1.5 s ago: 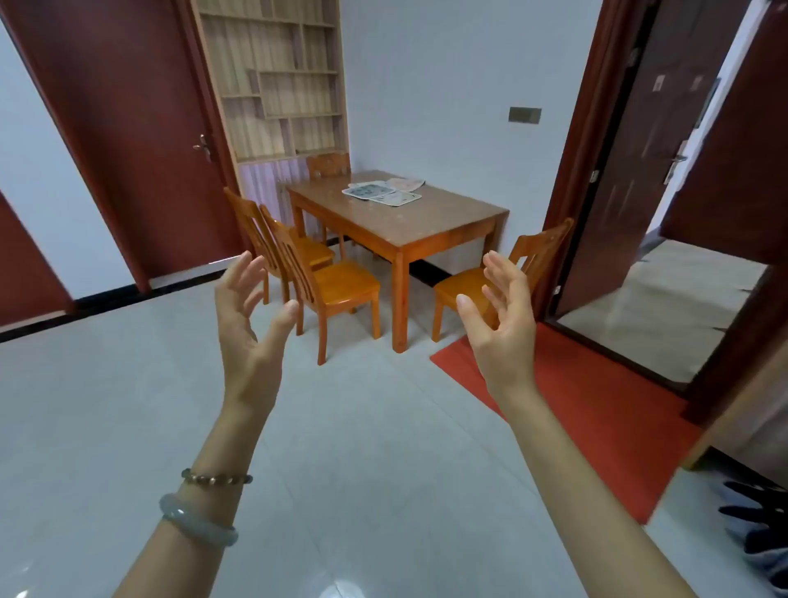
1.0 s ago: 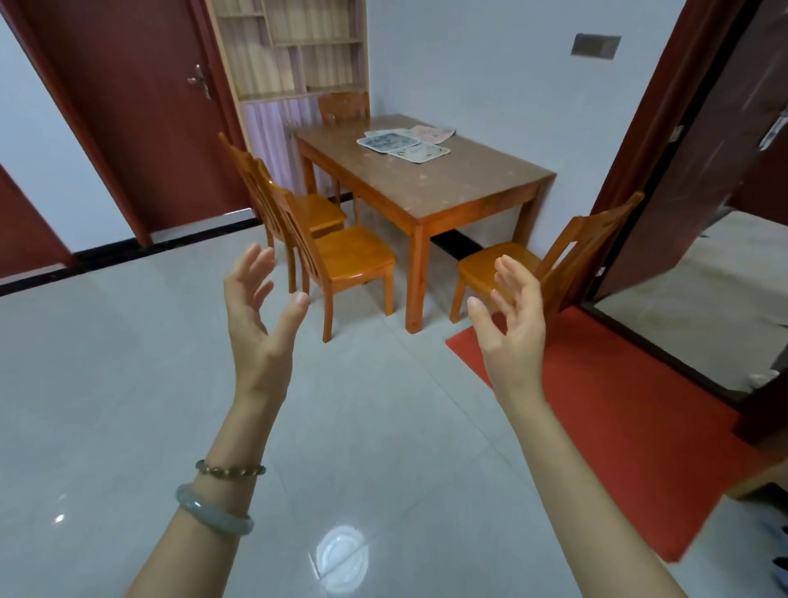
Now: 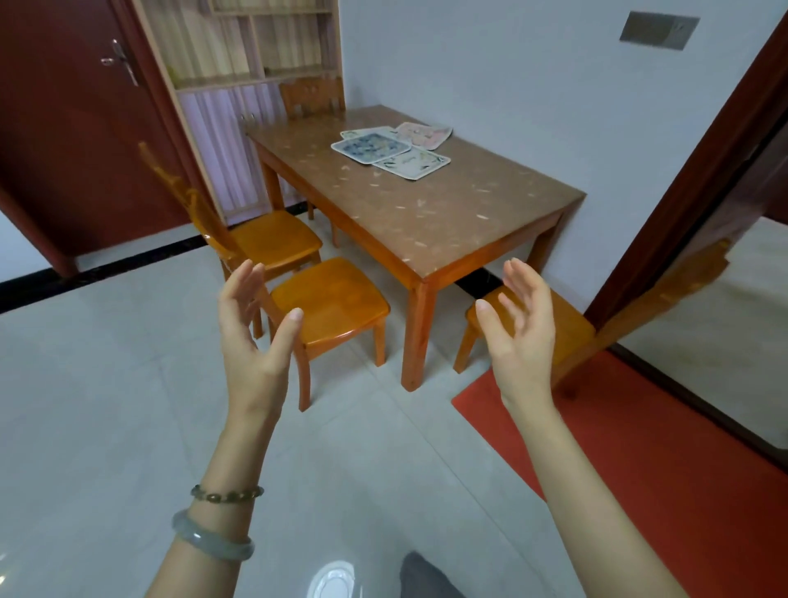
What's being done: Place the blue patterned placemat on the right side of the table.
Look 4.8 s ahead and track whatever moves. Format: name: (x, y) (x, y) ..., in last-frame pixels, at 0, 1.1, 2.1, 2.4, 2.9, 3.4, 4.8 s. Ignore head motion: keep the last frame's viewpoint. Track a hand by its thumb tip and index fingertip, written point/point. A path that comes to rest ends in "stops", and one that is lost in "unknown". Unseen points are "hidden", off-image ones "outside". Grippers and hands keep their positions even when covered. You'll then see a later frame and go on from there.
blue floral placemat: (371, 148) (371, 148) (371, 148) (371, 148) (371, 148) (371, 148) (390, 152)
left hand: (297, 302)/(252, 259) (321, 117)/(301, 98) (341, 87)/(332, 74) (369, 95)/(362, 88) (380, 123)/(373, 115) (376, 164)/(374, 156) (362, 134)/(361, 144)
right hand: (480, 300)/(510, 257) (417, 126)/(431, 106) (402, 98)/(415, 89) (412, 100)/(422, 92) (409, 115)/(417, 112) (397, 149)/(402, 149) (416, 141)/(417, 131)

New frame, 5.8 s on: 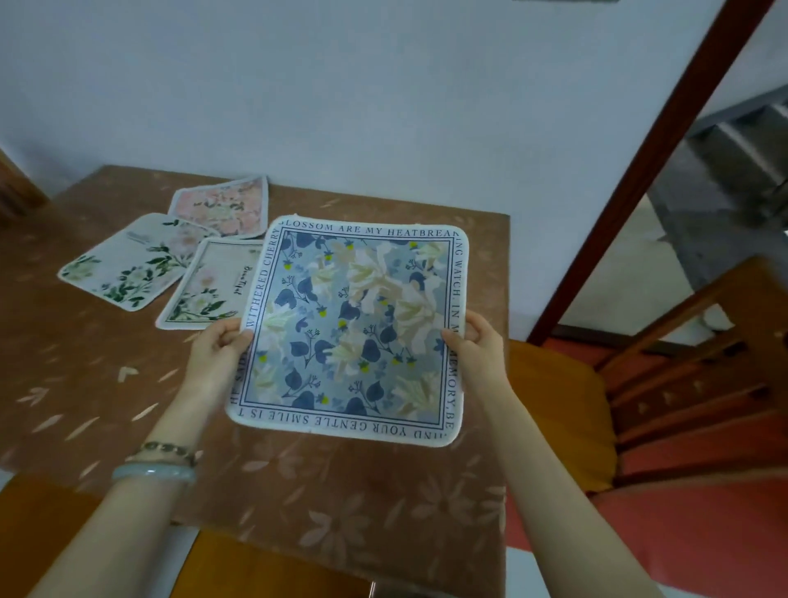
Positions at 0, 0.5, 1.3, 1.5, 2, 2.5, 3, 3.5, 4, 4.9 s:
blue floral placemat: (355, 324) (432, 322) (434, 339) (437, 337) (437, 337) (442, 335) (441, 332) (443, 333) (440, 341) (446, 331)
left hand: (250, 333)/(255, 330) (353, 319)/(356, 318) (374, 332)/(369, 330) (378, 333)/(373, 332) (382, 321)/(392, 306) (384, 316)/(385, 310) (381, 325)/(381, 316) (385, 313)/(384, 310) (414, 299)/(404, 282) (419, 376)/(396, 350)
right hand: (442, 327)/(449, 315) (507, 327)/(511, 319) (502, 345)/(502, 340) (505, 343)/(506, 340) (505, 342)/(514, 337) (510, 342)/(507, 334) (510, 348)/(502, 333) (507, 338)/(512, 330) (464, 305)/(466, 293) (462, 388)/(481, 362)

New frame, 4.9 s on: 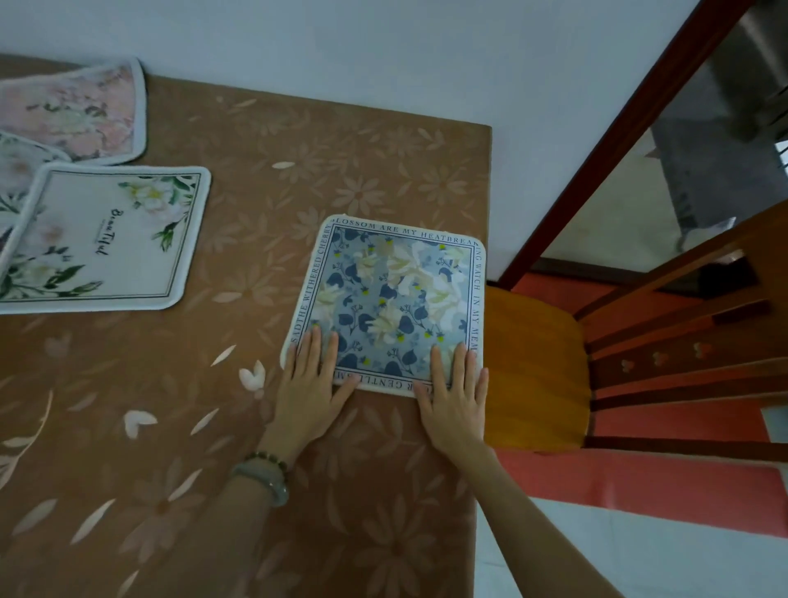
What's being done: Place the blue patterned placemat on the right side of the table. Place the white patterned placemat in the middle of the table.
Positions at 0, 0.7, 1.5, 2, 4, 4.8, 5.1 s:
white floral placemat with black line border: (105, 235) (105, 235) (105, 235) (105, 238) (124, 443) (127, 451) (131, 453)
left hand: (356, 374)/(327, 332) (115, 375)/(44, 331) outside outside outside outside outside
right hand: (416, 381)/(441, 343) (295, 316)/(308, 275) (191, 250)/(196, 243) (186, 269)/(170, 261) (163, 569)/(180, 526) (186, 560)/(197, 540) (187, 569)/(198, 532)

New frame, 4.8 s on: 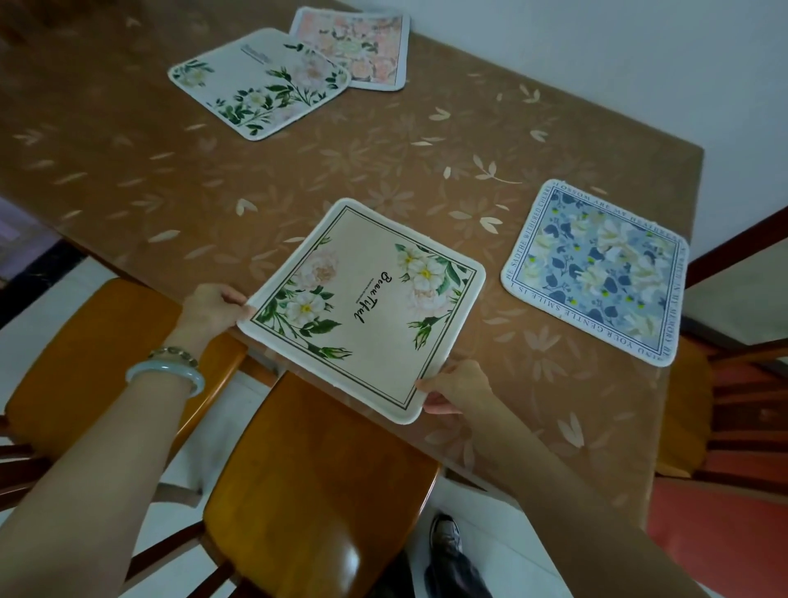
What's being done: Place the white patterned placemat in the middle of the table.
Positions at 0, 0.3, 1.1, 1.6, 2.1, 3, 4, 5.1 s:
left hand: (251, 313)/(246, 304) (252, 317)/(248, 308) (274, 286)/(261, 277) (295, 358)/(288, 356) (264, 266)/(253, 256) (256, 318)/(254, 310) (260, 312)/(259, 303) (352, 251)/(355, 229)
right hand: (417, 390)/(425, 380) (417, 397)/(421, 377) (429, 352)/(440, 360) (465, 286)/(454, 285) (497, 323)/(503, 326) (491, 279)/(493, 270) (464, 317)/(470, 318) (418, 289)/(443, 261)

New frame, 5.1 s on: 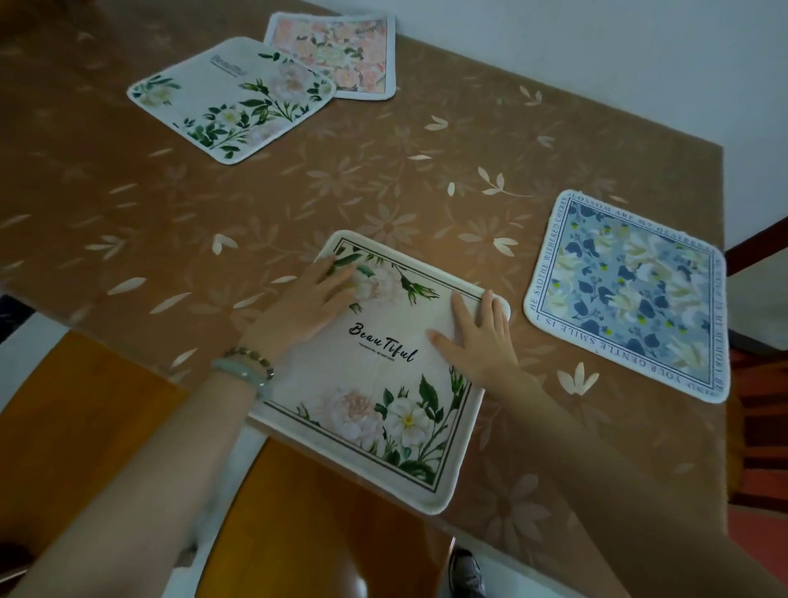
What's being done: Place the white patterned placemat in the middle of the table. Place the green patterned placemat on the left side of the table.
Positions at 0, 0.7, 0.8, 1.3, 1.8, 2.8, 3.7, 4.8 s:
left hand: (351, 290)/(352, 262) (345, 435)/(338, 373) (343, 430)/(337, 370) unknown
right hand: (431, 330)/(456, 293) (365, 452)/(392, 392) (379, 441)/(398, 389) (553, 555)/(578, 418) unknown

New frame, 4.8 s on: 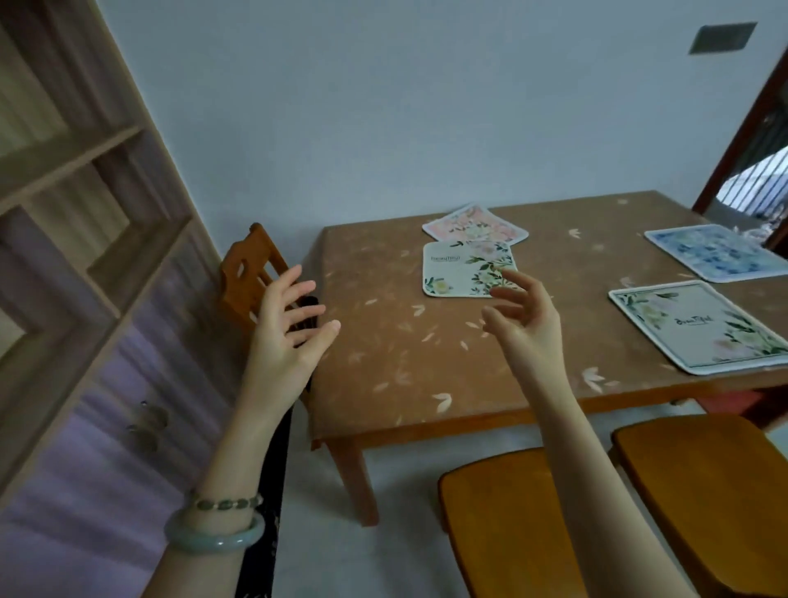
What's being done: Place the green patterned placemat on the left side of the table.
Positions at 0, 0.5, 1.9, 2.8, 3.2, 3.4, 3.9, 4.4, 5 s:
white placemat with green leaves and flowers: (468, 268) (468, 268) (468, 268) (467, 267) (466, 256) (461, 258) (461, 284) (478, 325) (487, 357)
left hand: (335, 319)/(304, 264) (348, 228)/(337, 191) (428, 256)/(419, 250) (426, 269)/(426, 266) (420, 262)/(420, 256) (413, 265)/(412, 261) (407, 288)/(403, 284) (423, 330)/(419, 328) (434, 368)/(431, 365)
right hand: (486, 308)/(500, 271) (455, 236)/(466, 212) (513, 263)/(519, 258) (517, 268)/(519, 270) (523, 261)/(525, 262) (526, 261)/(528, 262) (540, 284)/(542, 283) (553, 321)/(557, 323) (556, 352)/(558, 354)

